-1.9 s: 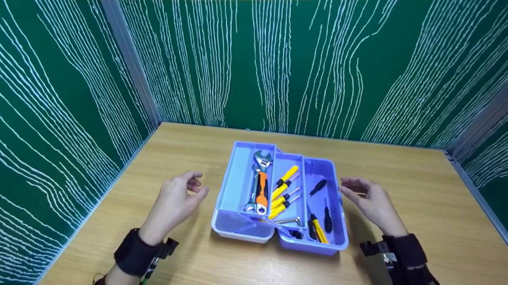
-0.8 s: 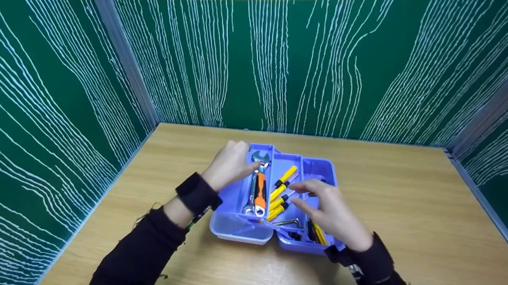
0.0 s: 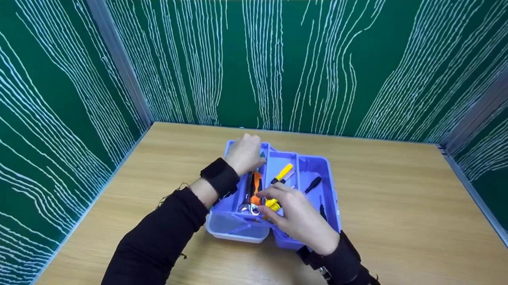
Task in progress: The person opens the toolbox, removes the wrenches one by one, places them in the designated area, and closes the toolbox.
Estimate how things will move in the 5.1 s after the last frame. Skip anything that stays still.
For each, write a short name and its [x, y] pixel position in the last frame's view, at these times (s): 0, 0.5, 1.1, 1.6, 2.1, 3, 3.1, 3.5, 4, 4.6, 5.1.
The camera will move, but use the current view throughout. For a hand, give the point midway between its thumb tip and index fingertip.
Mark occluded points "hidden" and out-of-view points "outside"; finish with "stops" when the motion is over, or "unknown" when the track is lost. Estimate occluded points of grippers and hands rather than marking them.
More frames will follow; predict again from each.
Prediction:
adjustable wrench with orange and black handle: [256, 181] [257, 181] [256, 181] [256, 181] [256, 180] [248, 176] [248, 176] [248, 175] [247, 171] [247, 164] [250, 161]
left hand: [272, 155] [273, 156] [273, 157] [272, 157] [274, 157] [269, 153] [267, 152] [264, 150] [265, 146] [260, 140] [265, 135]
right hand: [266, 202] [263, 203] [262, 203] [264, 202] [264, 202] [266, 202] [266, 201] [268, 200] [272, 196] [279, 189] [286, 186]

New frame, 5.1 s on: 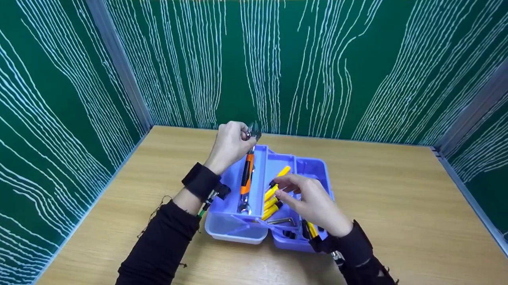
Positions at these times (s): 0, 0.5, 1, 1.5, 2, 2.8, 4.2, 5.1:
adjustable wrench with orange and black handle: [249, 162] [259, 162] [271, 164] [281, 168] [293, 172] [309, 181] [323, 195] [327, 193]
left hand: [263, 137] [272, 134] [282, 136] [292, 140] [303, 144] [319, 152] [331, 166] [333, 165]
right hand: [284, 186] [291, 185] [294, 187] [299, 189] [307, 194] [318, 205] [334, 217] [338, 216]

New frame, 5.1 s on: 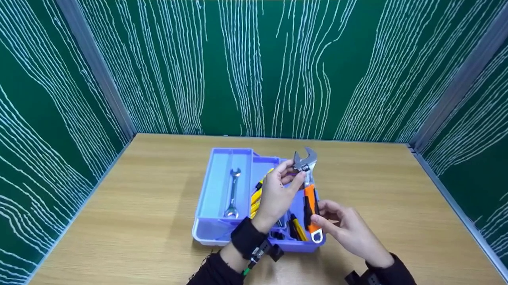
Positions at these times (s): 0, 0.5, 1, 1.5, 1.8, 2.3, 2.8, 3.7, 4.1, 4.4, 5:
adjustable wrench with orange and black handle: [310, 192] [315, 190] [324, 182] [336, 180] [340, 181] [344, 185] [345, 192] [341, 202] stops
left hand: [314, 165] [319, 168] [328, 185] [340, 204] [349, 214] [361, 236] [366, 249] [369, 262] stops
right hand: [321, 213] [325, 210] [334, 202] [344, 199] [348, 199] [353, 201] [354, 203] [351, 211] [350, 213] [351, 217] [353, 218]

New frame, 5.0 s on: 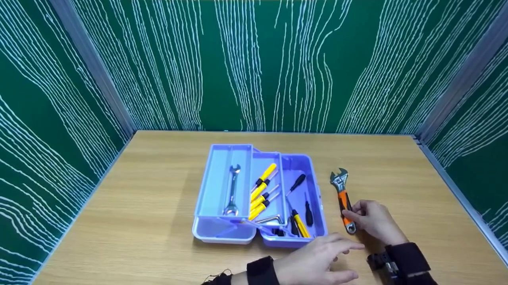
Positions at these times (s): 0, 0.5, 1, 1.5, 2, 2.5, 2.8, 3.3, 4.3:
left hand: [370, 259] [370, 260] [372, 263] [365, 254] [348, 233] [319, 208] [297, 189] [267, 167] [246, 160]
right hand: [356, 213] [357, 213] [359, 213] [361, 207] [352, 197] [334, 190] [320, 189] [294, 191] [252, 197]

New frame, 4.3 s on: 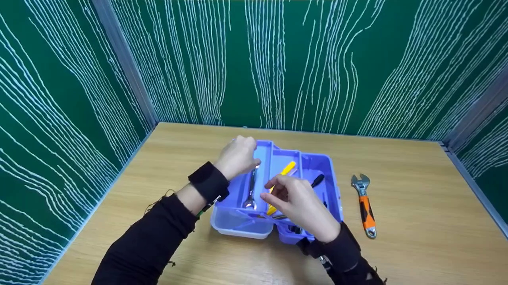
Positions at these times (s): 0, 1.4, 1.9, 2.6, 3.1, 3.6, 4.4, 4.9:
silver double open-end wrench: [252, 185] [253, 182] [253, 182] [248, 181] [251, 174] [252, 164] [259, 159] [260, 163]
left hand: [267, 156] [270, 158] [271, 157] [269, 157] [269, 147] [268, 140] [269, 132] [263, 136]
right hand: [273, 193] [258, 194] [259, 194] [264, 191] [269, 186] [274, 180] [285, 174] [289, 177]

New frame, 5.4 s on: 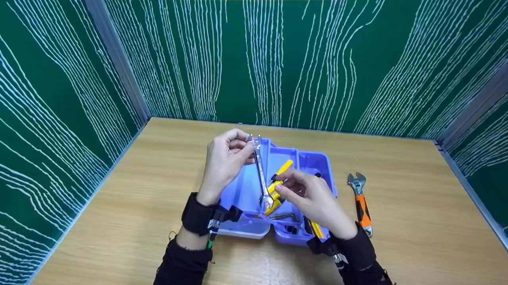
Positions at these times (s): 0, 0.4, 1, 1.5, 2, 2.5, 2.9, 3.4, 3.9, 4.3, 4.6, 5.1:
silver double open-end wrench: [260, 171] [268, 174] [275, 175] [282, 172] [299, 166] [320, 165] [331, 167] [347, 173] [352, 175] [361, 178] [366, 182] [374, 186]
left hand: [264, 142] [270, 146] [279, 149] [286, 145] [299, 151] [315, 167] [323, 178] [340, 202] [353, 220] [362, 238] [366, 250] [372, 269]
right hand: [285, 183] [284, 186] [283, 191] [291, 187] [307, 180] [328, 177] [338, 179] [353, 182] [359, 185] [368, 186] [373, 188] [380, 191]

